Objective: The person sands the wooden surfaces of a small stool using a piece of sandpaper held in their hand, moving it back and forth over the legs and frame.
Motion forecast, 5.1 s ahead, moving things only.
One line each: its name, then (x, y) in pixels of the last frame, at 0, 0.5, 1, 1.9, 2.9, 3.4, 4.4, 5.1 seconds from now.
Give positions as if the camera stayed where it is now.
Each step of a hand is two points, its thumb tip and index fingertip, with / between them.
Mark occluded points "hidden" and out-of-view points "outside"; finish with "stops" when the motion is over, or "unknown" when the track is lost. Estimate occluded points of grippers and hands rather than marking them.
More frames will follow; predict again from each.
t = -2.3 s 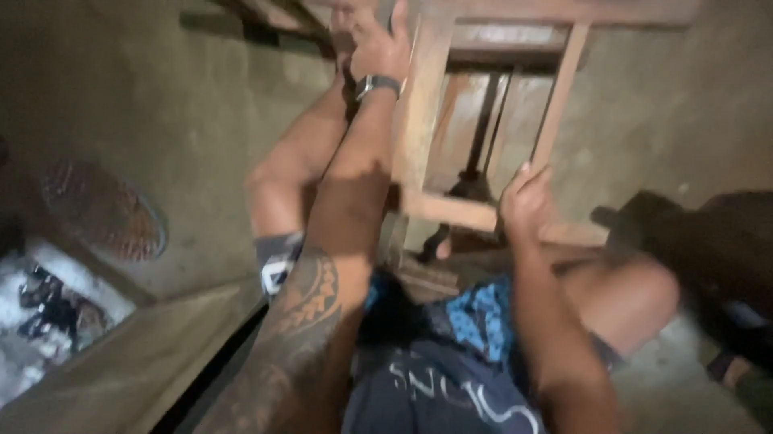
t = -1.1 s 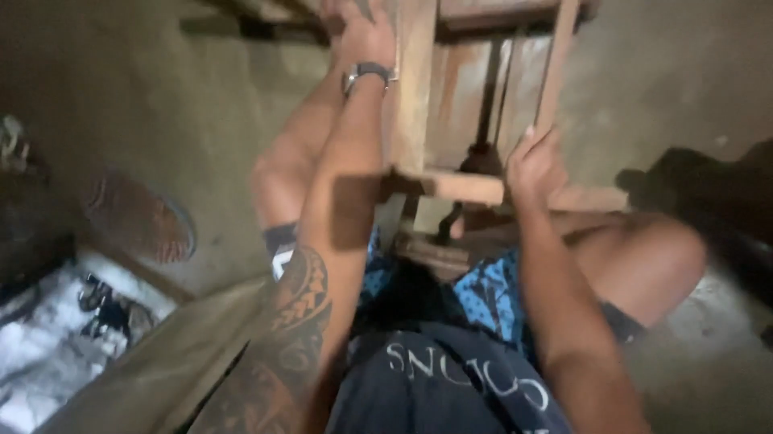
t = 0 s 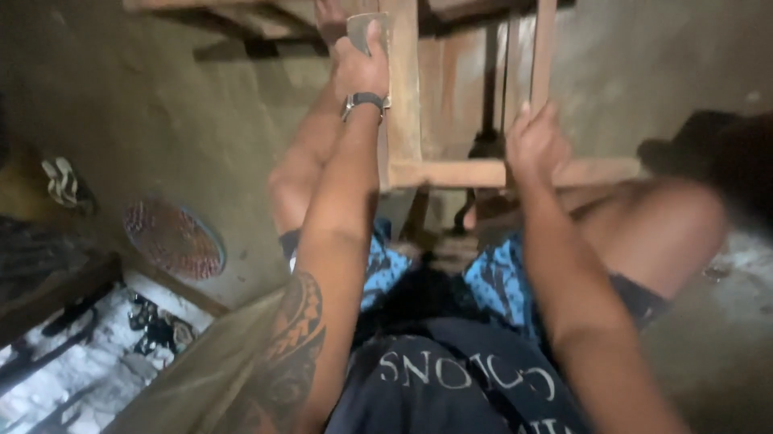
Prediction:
gray sandpaper block: (368, 48) (385, 121) (364, 32) (364, 17) (359, 16) (386, 174) (368, 33) (375, 64)
left hand: (368, 23)/(357, 50) (390, 103)/(368, 115) (360, 2)/(349, 36) outside/(334, 10) outside/(346, 11) (381, 155)/(372, 164) (363, 5)/(354, 34) (380, 38)/(356, 47)

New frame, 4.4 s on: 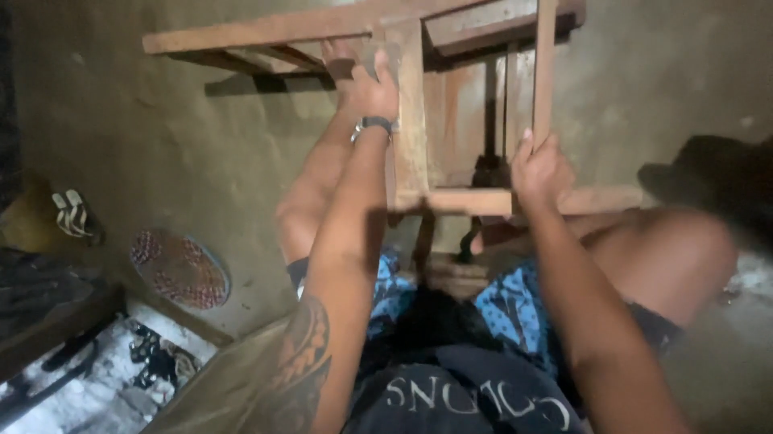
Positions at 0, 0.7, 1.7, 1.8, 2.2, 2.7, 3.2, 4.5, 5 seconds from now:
gray sandpaper block: (379, 75) (384, 101) (378, 130) (377, 106) (367, 59) (387, 195) (373, 47) (374, 80) (380, 192)
left hand: (375, 51)/(365, 75) (389, 78)/(366, 85) (378, 108)/(356, 116) (377, 83)/(360, 90) (365, 39)/(340, 46) (389, 174)/(366, 179) (371, 21)/(346, 36) (382, 51)/(351, 66) (382, 165)/(362, 171)

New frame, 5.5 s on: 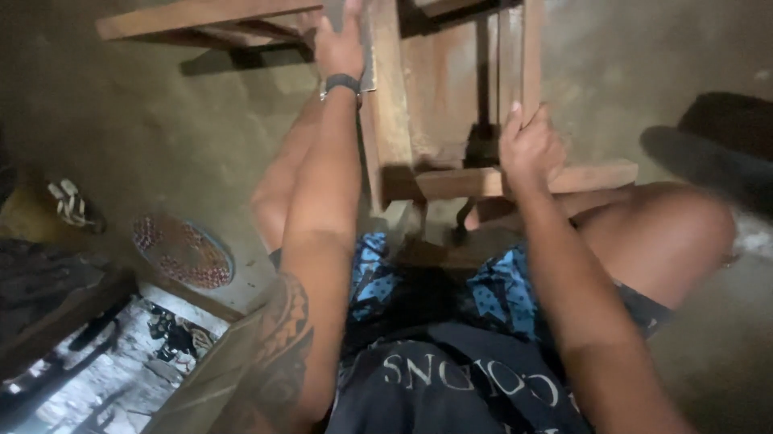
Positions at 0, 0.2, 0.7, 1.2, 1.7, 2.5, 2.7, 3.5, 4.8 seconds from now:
gray sandpaper block: (349, 34) (359, 102) (354, 143) (359, 98) (362, 198) (348, 89) (366, 191) (340, 24) (332, 112)
wooden chair frame: (432, 84) (435, 87) (431, 85) (429, 78) (431, 88) (430, 85) (430, 88) (425, 71) (423, 72)
left hand: (351, 1)/(323, 18) (357, 80)/(341, 80) (354, 113)/(332, 122) (372, 70)/(340, 81) (370, 175)/(351, 173) (350, 64)/(331, 59) (369, 176)/(353, 171) outside/(311, 12) (335, 103)/(326, 122)
right hand: (519, 105)/(530, 126) (521, 105)/(531, 119) (518, 109)/(535, 114) (516, 105)/(534, 111) (518, 110)/(536, 111) (516, 96)/(526, 111) (516, 101)/(526, 118) (513, 100)/(530, 111) (512, 100)/(529, 112)

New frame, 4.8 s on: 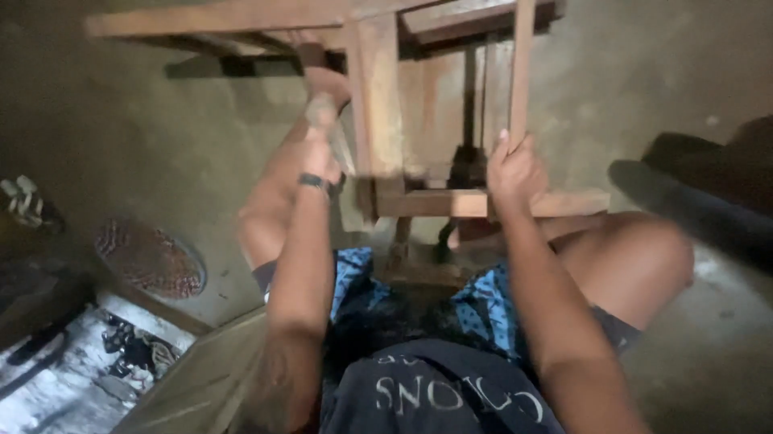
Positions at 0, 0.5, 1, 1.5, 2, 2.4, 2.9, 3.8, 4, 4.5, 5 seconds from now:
gray sandpaper block: (331, 133) (355, 210) (342, 49) (358, 218) (342, 99) (344, 68) (358, 209) (357, 207) (355, 207) (332, 129) (358, 224)
left hand: (336, 125)/(323, 141) (368, 196)/(339, 195) (346, 20)/(308, 32) (369, 207)/(354, 200) (362, 79)/(331, 82) (357, 35)/(305, 32) (367, 192)/(346, 188) (372, 181)/(341, 180) (368, 185)/(339, 184) (330, 102)/(329, 117) (371, 208)/(351, 206)

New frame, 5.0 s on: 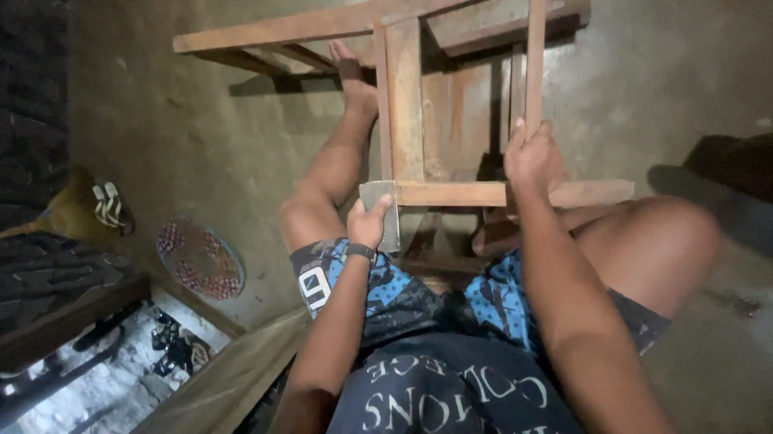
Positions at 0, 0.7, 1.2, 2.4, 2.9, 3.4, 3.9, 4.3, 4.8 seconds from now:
gray sandpaper block: (380, 213) (372, 46) (382, 209) (378, 208) (369, 79) (377, 139) (376, 159) (378, 49) (374, 216)
left hand: (393, 197)/(375, 198) (378, 15)/(365, 29) (392, 196)/(373, 194) (390, 192)/(367, 193) (383, 52)/(366, 57) (384, 109)/(359, 114) (391, 133)/(364, 134) (394, 16)/(356, 26) (382, 200)/(366, 198)

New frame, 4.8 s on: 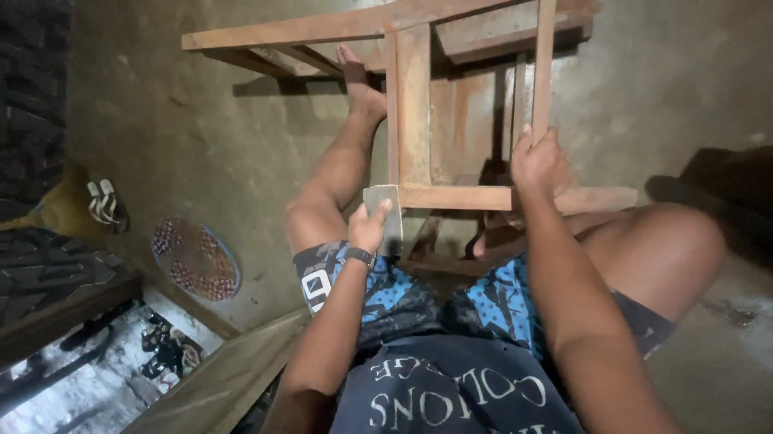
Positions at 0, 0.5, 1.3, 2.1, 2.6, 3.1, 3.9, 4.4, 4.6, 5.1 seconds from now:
gray sandpaper block: (383, 216) (373, 171) (386, 216) (388, 125) (390, 178) (390, 223) (395, 218) (394, 214) (397, 205) (396, 226)
wooden chair frame: (453, 108) (455, 106) (455, 112) (457, 110) (458, 106) (456, 116) (460, 121) (456, 128) (457, 129) (456, 122)
left hand: (392, 200)/(374, 198) (388, 147)/(367, 150) (386, 198)/(385, 200) (395, 100)/(391, 106) (402, 152)/(385, 153) (401, 201)/(379, 203) (400, 198)/(383, 198) (400, 200)/(381, 201) (403, 184)/(388, 187) (399, 207)/(398, 214)
right hand: (532, 130)/(544, 140) (533, 130)/(544, 137) (505, 127)/(537, 104) (471, 150)/(484, 167) (469, 152)/(484, 161) (468, 153)/(483, 162) (473, 150)/(488, 158) (468, 150)/(483, 158) (467, 153)/(482, 161) (471, 151)/(483, 167)

